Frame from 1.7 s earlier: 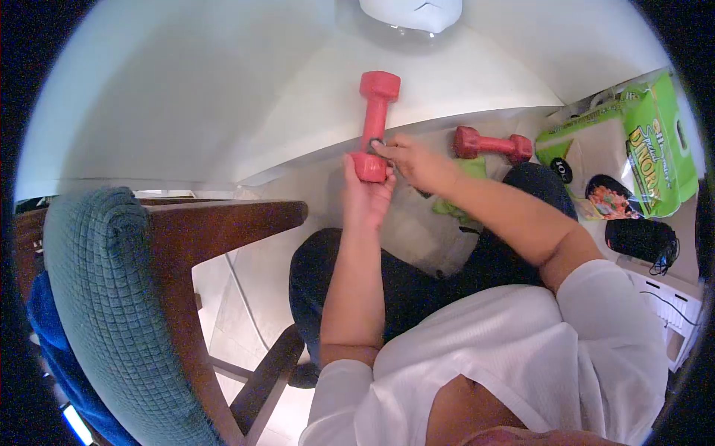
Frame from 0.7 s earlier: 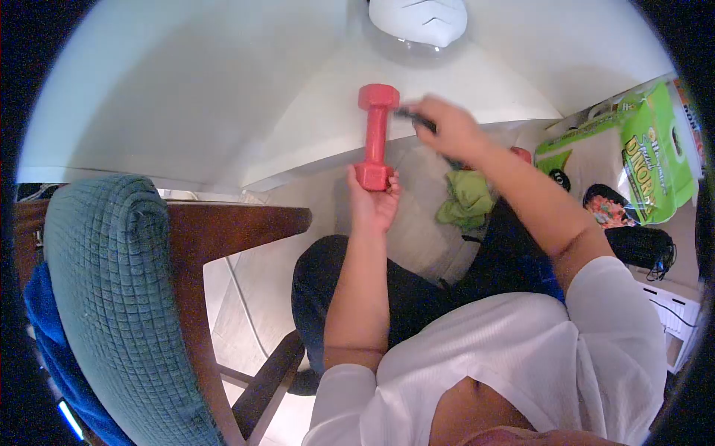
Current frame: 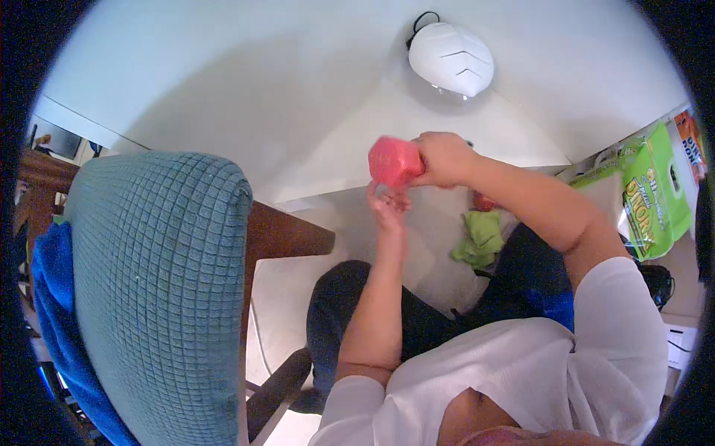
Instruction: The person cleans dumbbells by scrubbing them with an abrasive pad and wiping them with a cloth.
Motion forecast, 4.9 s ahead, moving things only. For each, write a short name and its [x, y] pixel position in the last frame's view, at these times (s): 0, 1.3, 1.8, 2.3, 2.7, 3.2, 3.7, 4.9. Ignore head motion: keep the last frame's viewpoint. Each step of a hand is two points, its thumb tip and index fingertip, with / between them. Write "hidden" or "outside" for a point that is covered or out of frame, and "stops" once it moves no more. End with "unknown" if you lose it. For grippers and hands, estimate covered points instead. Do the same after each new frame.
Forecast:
red dumbbell: [400, 163] [404, 223] [416, 235] [449, 276] [464, 302] [415, 327] [455, 280] [442, 278]
dark green scouring pad: [468, 144] [474, 204] [485, 207] [529, 209] [500, 259] [499, 256] [493, 233] [457, 229]
light green cloth: [480, 237] [480, 237] [480, 237] [480, 237] [477, 251] [441, 255] [426, 248] [426, 248]
left hand: [367, 192]/[380, 179] [395, 197]/[400, 205] [430, 216]/[421, 218] [465, 250]/[456, 256] [477, 279]/[467, 283] [419, 301]/[415, 303] [467, 260]/[461, 265] [451, 262]/[451, 264]
right hand: [416, 183]/[417, 161] [457, 199]/[458, 192] [480, 193]/[481, 185] [530, 194]/[524, 178] [492, 250]/[489, 233] [482, 244]/[473, 225] [491, 216]/[488, 207] [453, 216]/[446, 218]

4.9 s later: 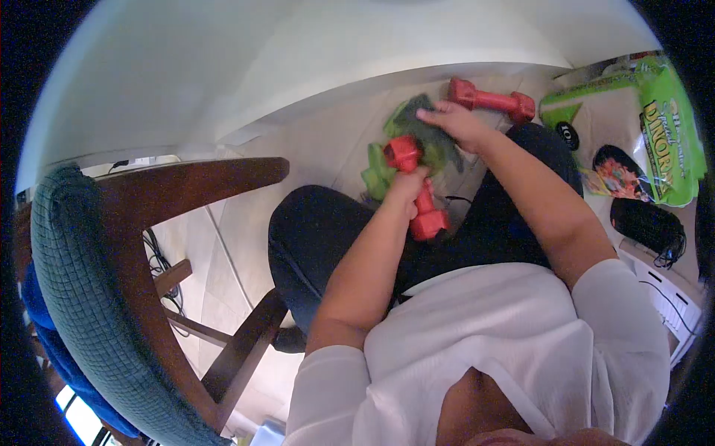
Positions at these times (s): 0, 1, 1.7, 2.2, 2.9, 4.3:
dark green scouring pad: [427, 130] [410, 155] [424, 158] [418, 141] [410, 144] [415, 154]
right hand: [419, 114]/[413, 118] [400, 148]/[400, 139] [409, 144]/[410, 133] [399, 117]/[407, 112] [387, 124]/[397, 111] [391, 141]/[399, 129]

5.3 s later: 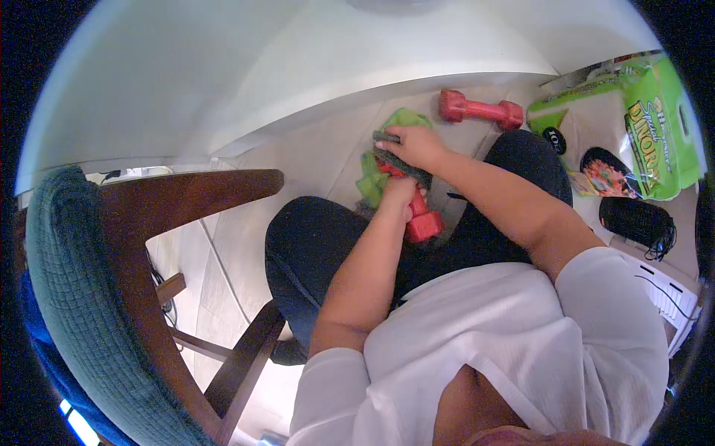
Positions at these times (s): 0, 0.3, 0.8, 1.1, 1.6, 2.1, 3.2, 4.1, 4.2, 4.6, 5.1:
red dumbbell: [412, 198] [412, 193] [421, 186] [410, 180] [399, 181] [409, 185] [411, 191] [410, 190] [411, 193] [411, 195] [413, 199]
dark green scouring pad: [400, 162] [425, 143] [450, 146] [459, 217] [462, 219] [475, 130] [404, 127] [408, 123] [408, 148] [394, 159] [406, 165]
left hand: [418, 174]/[418, 175] [420, 175]/[419, 175] [433, 170]/[429, 171] [419, 159]/[415, 151] [402, 151]/[401, 156] [422, 167]/[419, 166] [420, 174]/[419, 175] [420, 176]/[418, 178] [419, 173]/[419, 172] stops
right hand: [379, 148]/[392, 135] [403, 128]/[407, 124] [434, 122]/[435, 124] [427, 207]/[429, 198] [439, 222]/[436, 201] [457, 110]/[457, 101] [396, 107]/[405, 101] [404, 105]/[399, 108] [400, 137]/[398, 123] [383, 144]/[387, 134] [394, 156]/[393, 136]

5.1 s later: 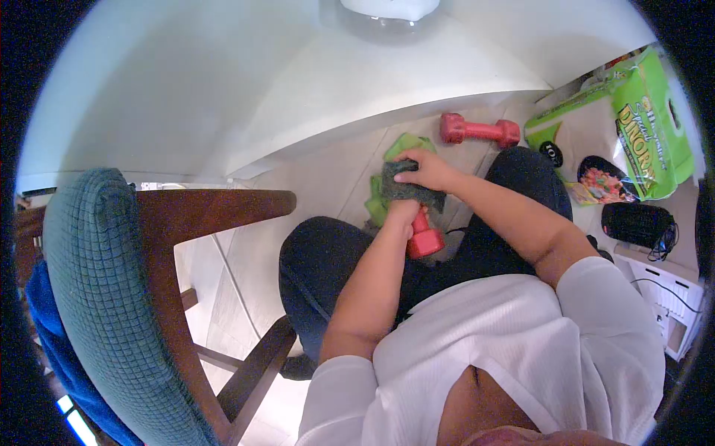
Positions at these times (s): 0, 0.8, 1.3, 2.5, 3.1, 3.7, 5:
red dumbbell: [417, 219] [416, 218] [414, 210] [414, 215] [404, 192] [415, 202] [413, 211]
dark green scouring pad: [409, 186] [413, 186] [415, 162] [411, 179] [445, 233] [496, 148] [404, 179]
left hand: [422, 191]/[423, 193] [421, 194]/[422, 195] [423, 195]/[420, 197] [420, 191]/[419, 190] [416, 174]/[409, 165] [429, 192]/[420, 190] [422, 197]/[418, 190]
right hand: [397, 179]/[396, 159] [397, 178]/[401, 161] [404, 134]/[409, 135] [400, 163]/[404, 151] [428, 248]/[414, 217] [478, 137]/[478, 131] [401, 170]/[396, 159]

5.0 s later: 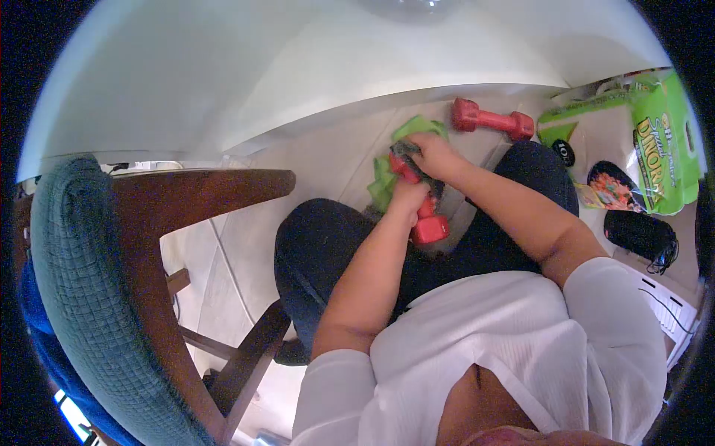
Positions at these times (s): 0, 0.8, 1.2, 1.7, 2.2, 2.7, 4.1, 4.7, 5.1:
red dumbbell: [420, 198] [422, 200] [421, 191] [420, 195] [420, 195] [419, 191] [430, 160] [423, 190] [422, 190]
dark green scouring pad: [413, 164] [407, 164] [421, 135] [411, 159] [413, 159] [419, 137] [450, 165] [433, 150] [414, 146]
left hand: [430, 184]/[426, 177] [432, 175]/[432, 172] [433, 182]/[429, 179] [431, 181]/[428, 176] [433, 181]/[429, 177] [431, 182]/[427, 179] [448, 169]/[419, 142] [437, 182]/[434, 181] [436, 181]/[433, 181]
right hand: [410, 155]/[406, 143] [409, 159]/[399, 144] [404, 118]/[409, 112] [408, 150]/[399, 134] [409, 158]/[403, 141] [405, 120]/[411, 108] [440, 165]/[428, 164] [429, 135]/[425, 121] [412, 133]/[414, 125]

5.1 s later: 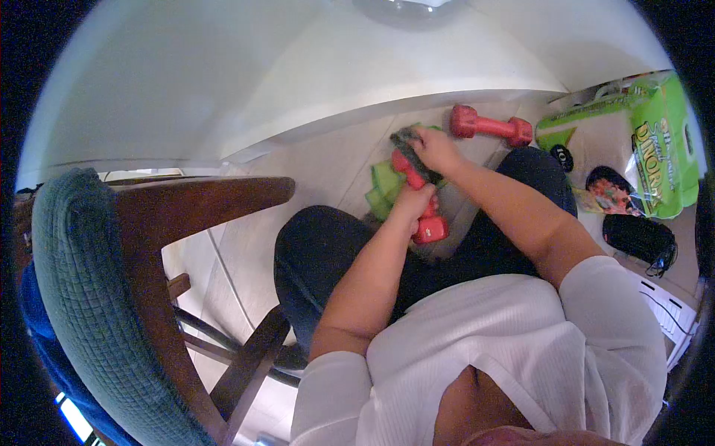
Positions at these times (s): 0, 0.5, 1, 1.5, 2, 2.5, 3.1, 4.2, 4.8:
red dumbbell: [420, 197] [420, 204] [421, 194] [420, 194] [419, 197] [422, 195] [418, 195] [411, 181] [418, 201]
dark green scouring pad: [412, 154] [413, 164] [428, 148] [423, 145] [422, 163] [437, 155] [431, 148] [447, 218] [427, 164]
left hand: [434, 188]/[431, 189] [433, 189]/[430, 184] [433, 188]/[430, 185] [433, 191]/[432, 188] [429, 187]/[431, 182] [433, 188]/[434, 186] [431, 190]/[430, 191] [432, 166]/[420, 150] [427, 183]/[424, 181]
right hand: [410, 141]/[412, 132] [403, 159]/[407, 145] [414, 130]/[418, 129] [418, 123]/[426, 119] [413, 146]/[420, 140] [429, 135]/[434, 131] [422, 122]/[431, 117] [431, 201]/[427, 196] [413, 153]/[414, 140]

